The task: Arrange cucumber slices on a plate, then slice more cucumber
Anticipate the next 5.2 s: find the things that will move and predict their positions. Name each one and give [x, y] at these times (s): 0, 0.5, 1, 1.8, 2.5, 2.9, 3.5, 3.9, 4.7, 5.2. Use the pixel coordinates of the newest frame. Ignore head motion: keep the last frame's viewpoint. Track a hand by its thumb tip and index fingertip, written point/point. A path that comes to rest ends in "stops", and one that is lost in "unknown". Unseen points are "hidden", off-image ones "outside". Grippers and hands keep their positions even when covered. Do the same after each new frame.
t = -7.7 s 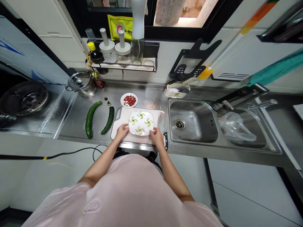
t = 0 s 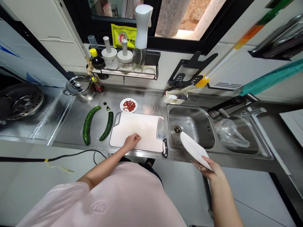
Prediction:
empty white square plate: [195, 151] [166, 124] [153, 110] [149, 107] stops
shorter cucumber with cut end: [108, 127] [108, 127] [108, 127] [108, 127] [108, 127] [108, 127] [108, 127] [108, 127] [112, 126] [123, 130]
left hand: [140, 138]/[140, 139] [154, 125]/[153, 124] [143, 115]/[142, 112] [140, 113]/[140, 109] [138, 113]/[139, 109] [139, 112]/[139, 110] [121, 117]/[117, 113] [115, 120]/[107, 116] [118, 122]/[114, 116] [129, 131]/[131, 124]
right hand: [201, 158]/[200, 154] [173, 127]/[173, 125] [161, 114]/[161, 112] [156, 112]/[158, 110] [155, 111]/[160, 111] [157, 110]/[161, 110] [163, 133]/[166, 132] [162, 139]/[167, 135] stops

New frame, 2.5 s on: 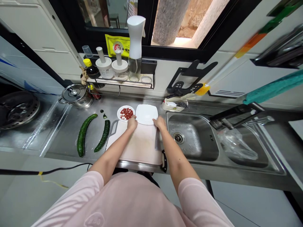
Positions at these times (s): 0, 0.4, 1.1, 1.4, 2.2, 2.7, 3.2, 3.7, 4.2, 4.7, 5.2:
shorter cucumber with cut end: [104, 136] [104, 136] [104, 136] [103, 137] [107, 137] [119, 141] [121, 143] stops
cleaver with black handle: [159, 144] [159, 144] [159, 144] [160, 143] [160, 142] [161, 143] [162, 143] [161, 143] [150, 141] [141, 140] [138, 140]
left hand: [135, 121]/[136, 117] [136, 121]/[136, 118] [116, 126]/[112, 122] [110, 129]/[103, 125] [113, 132]/[110, 125] [125, 142]/[127, 134] [127, 145]/[130, 137] [127, 146]/[130, 138] [128, 146]/[129, 138] [133, 142]/[134, 138] [133, 142]/[136, 138]
right hand: [154, 119]/[159, 118] [155, 118]/[159, 118] [161, 144]/[165, 142] [160, 150]/[165, 145] [160, 150]/[165, 143] [161, 150]/[166, 143] [162, 150]/[167, 144] [163, 149]/[164, 149] [152, 147]/[152, 146] [147, 148]/[147, 146] [143, 148]/[144, 147]

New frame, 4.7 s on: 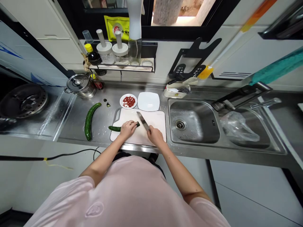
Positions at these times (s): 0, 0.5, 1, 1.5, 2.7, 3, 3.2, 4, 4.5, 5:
right hand: [150, 131]/[149, 130] [146, 131]/[147, 131] [146, 132]/[146, 131] [149, 136]/[149, 136] [147, 133]/[146, 133] [147, 133]/[146, 133] [146, 132]/[146, 132] [147, 135]/[147, 135] [145, 132]/[145, 131] [147, 134]/[146, 135]

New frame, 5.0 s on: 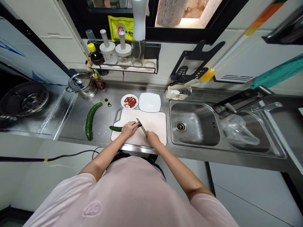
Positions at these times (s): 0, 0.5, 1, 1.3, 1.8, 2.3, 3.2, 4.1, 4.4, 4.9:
right hand: [147, 135]/[147, 136] [147, 134]/[146, 134] [145, 130]/[144, 130] [146, 131]/[145, 131] [147, 136]/[147, 136] [147, 132]/[145, 132] [147, 134]/[146, 134] [147, 133]/[144, 132] [145, 131]/[144, 130] [148, 136]/[146, 135]

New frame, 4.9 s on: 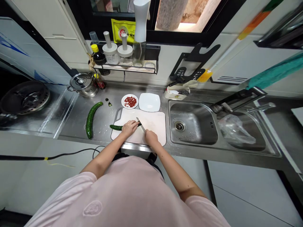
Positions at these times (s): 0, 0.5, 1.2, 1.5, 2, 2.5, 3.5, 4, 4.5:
cleaver with black handle: [142, 127] [144, 130] [141, 125] [140, 123] [144, 129] [146, 129] [150, 130] [151, 128] [152, 127]
thin oval cucumber slice: hidden hidden hidden hidden hidden [140, 122] [141, 123] [129, 115] [125, 111]
left hand: [138, 126]/[140, 123] [137, 125]/[140, 123] [137, 126]/[140, 123] [138, 126]/[139, 123] [138, 125]/[139, 123] [137, 125]/[139, 122] [141, 123]/[141, 122] [128, 115]/[128, 114] [123, 111]/[124, 110]
right hand: [148, 134]/[146, 134] [150, 138]/[148, 138] [147, 132]/[146, 132] [146, 131]/[145, 130] [149, 137]/[148, 136] [150, 136]/[151, 137] [154, 133]/[154, 127] [158, 134]/[158, 128] [158, 133]/[159, 128]

